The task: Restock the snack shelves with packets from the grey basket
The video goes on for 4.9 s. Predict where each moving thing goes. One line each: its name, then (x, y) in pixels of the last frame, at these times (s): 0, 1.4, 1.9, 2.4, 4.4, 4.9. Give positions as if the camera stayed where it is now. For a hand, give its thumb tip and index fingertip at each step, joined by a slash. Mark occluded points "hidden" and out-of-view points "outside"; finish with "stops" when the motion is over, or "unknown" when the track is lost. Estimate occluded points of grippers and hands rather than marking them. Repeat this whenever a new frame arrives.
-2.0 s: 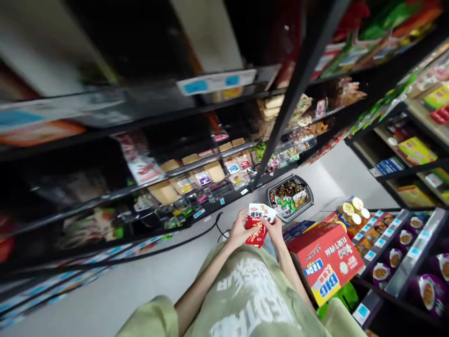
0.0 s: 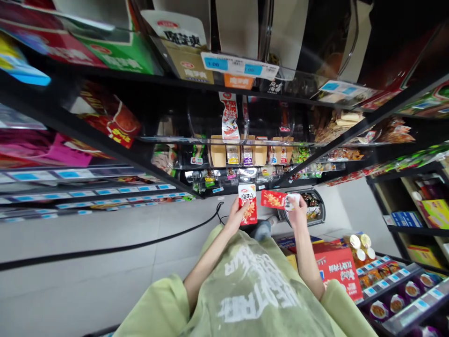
red and white snack packet: (248, 204) (245, 205) (245, 199) (210, 190) hidden hidden
red and white snack packet: (279, 200) (256, 201) (247, 197) (215, 188) hidden hidden
left hand: (250, 200)/(247, 195) (243, 198)/(245, 195) (250, 200)/(244, 183) (213, 189)/(213, 182) (228, 211)/(235, 208) (271, 228)/(277, 229)
right hand: (287, 198)/(290, 195) (264, 192)/(267, 191) (246, 185)/(246, 181) (219, 188)/(205, 189) (258, 194)/(257, 199) unknown

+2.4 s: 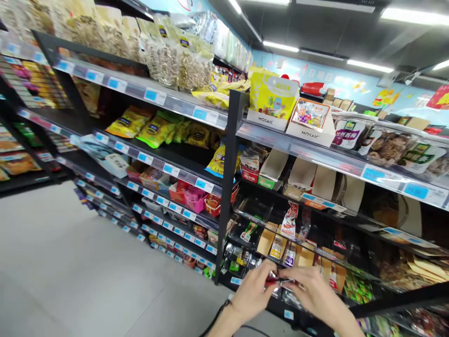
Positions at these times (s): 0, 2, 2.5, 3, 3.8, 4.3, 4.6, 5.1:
left hand: (273, 280)/(278, 273) (269, 322)/(278, 323) outside outside outside outside outside outside
right hand: (287, 282)/(276, 277) (311, 318)/(306, 324) unknown

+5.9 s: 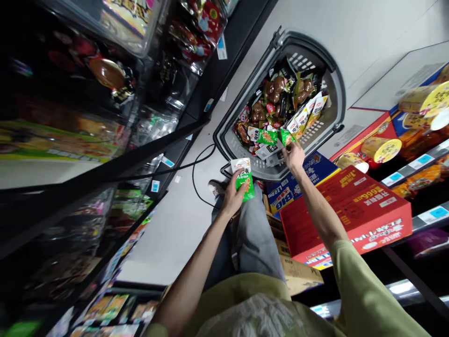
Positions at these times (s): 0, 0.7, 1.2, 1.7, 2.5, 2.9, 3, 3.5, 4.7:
green and white snack packet: (243, 180) (238, 173) (236, 179) (241, 171) (239, 176) (243, 173) (247, 172) (256, 169) (258, 183)
green and white snack packet: (263, 137) (263, 137) (265, 140) (248, 166) (237, 177) (241, 174) (244, 174) (250, 169) (252, 182)
green and white snack packet: hidden hidden hidden (277, 147) (282, 136) (280, 156) (280, 155) (246, 163) (247, 177)
left hand: (247, 183)/(245, 170) (244, 173)/(231, 160) (238, 177)/(238, 170) (237, 163)/(241, 161) (240, 171)/(224, 150) (243, 165)/(245, 161) (245, 164)/(247, 160) (250, 161)/(244, 154) (249, 172)/(236, 159)
right hand: (285, 149)/(286, 149) (261, 161)/(259, 156) (273, 142)/(269, 141) (266, 173)/(265, 175) (286, 139)/(290, 139) (285, 156)/(283, 155) (284, 155)/(282, 154) (280, 142)/(281, 143) (287, 139)/(287, 140)

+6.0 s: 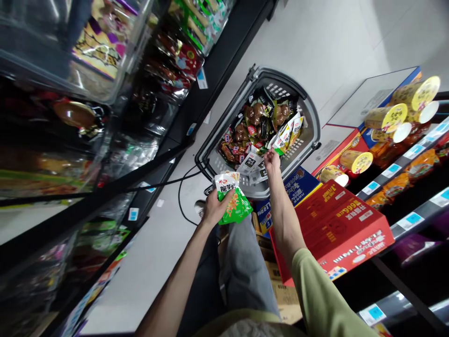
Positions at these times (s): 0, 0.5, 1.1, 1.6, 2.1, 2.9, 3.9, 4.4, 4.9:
green and white snack packet: (239, 201) (236, 202) (229, 200) (231, 200) (223, 223) outside outside hidden hidden
green and white snack packet: (231, 198) (228, 198) (220, 199) (223, 198) (215, 221) outside outside hidden hidden
green and white snack packet: (275, 146) (262, 167) hidden hidden hidden hidden hidden hidden hidden
green and white snack packet: hidden (267, 154) (267, 154) (262, 157) (253, 181) hidden hidden hidden hidden
left hand: (232, 190)/(228, 187) (228, 191)/(224, 188) (219, 191)/(214, 188) (223, 190)/(218, 186) (215, 217)/(203, 196) unknown
right hand: (270, 147)/(273, 149) (255, 169)/(256, 174) (253, 163)/(247, 155) (255, 171)/(251, 169) (256, 185)/(259, 182) unknown

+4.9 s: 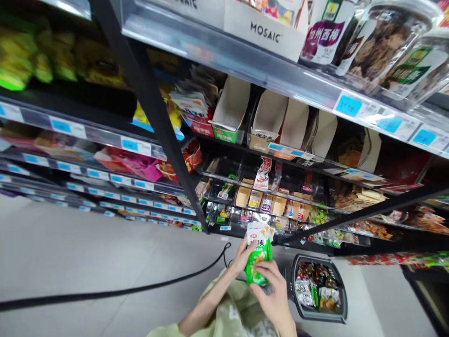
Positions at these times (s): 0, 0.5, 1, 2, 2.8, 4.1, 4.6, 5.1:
green and white snack packet: (260, 259) (267, 261) (247, 267) (238, 270) (237, 267) (240, 262) (231, 263) (226, 268)
green and white snack packet: hidden hidden hidden hidden hidden (231, 262) (222, 263) (218, 267)
green and white snack packet: hidden hidden hidden (229, 272) (225, 268) (249, 127) (223, 117) (229, 116)
green and white snack packet: (258, 255) (265, 260) (255, 266) (229, 109) hidden hidden hidden hidden
right hand: (254, 278)/(254, 269) (269, 263)/(272, 265) (264, 257)/(271, 250) (245, 119)/(231, 109) (231, 236)/(236, 234) (269, 151)/(258, 142) (227, 115)/(225, 116) (220, 116)/(222, 111)

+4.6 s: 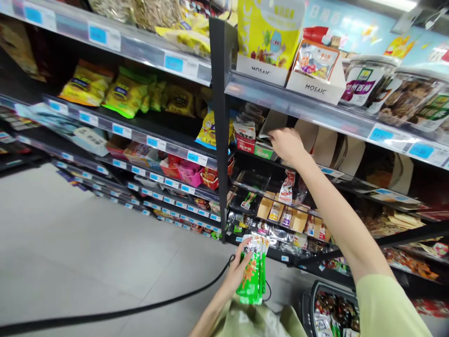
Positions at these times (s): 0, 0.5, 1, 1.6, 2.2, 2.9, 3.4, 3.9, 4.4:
green and white snack packet: (260, 270) (256, 274) (255, 275) (266, 270) (266, 277) (266, 268) (264, 267) (261, 266) (260, 261)
green and white snack packet: hidden hidden hidden (262, 270) (260, 271) (257, 270) (255, 269) (253, 267) (264, 273)
green and white snack packet: (250, 270) (247, 273) (246, 274) (257, 267) (269, 253) (289, 178) (286, 136) (266, 141) (266, 141)
left hand: (250, 251)/(250, 239) (247, 256)/(247, 244) (245, 256)/(245, 243) (254, 253)/(245, 231) (254, 248)/(250, 234) (254, 249)/(251, 236) (252, 248)/(249, 236) (250, 246)/(242, 233) (264, 251)/(252, 233)
right hand: (271, 139)/(267, 139) (261, 138)/(262, 134) unknown

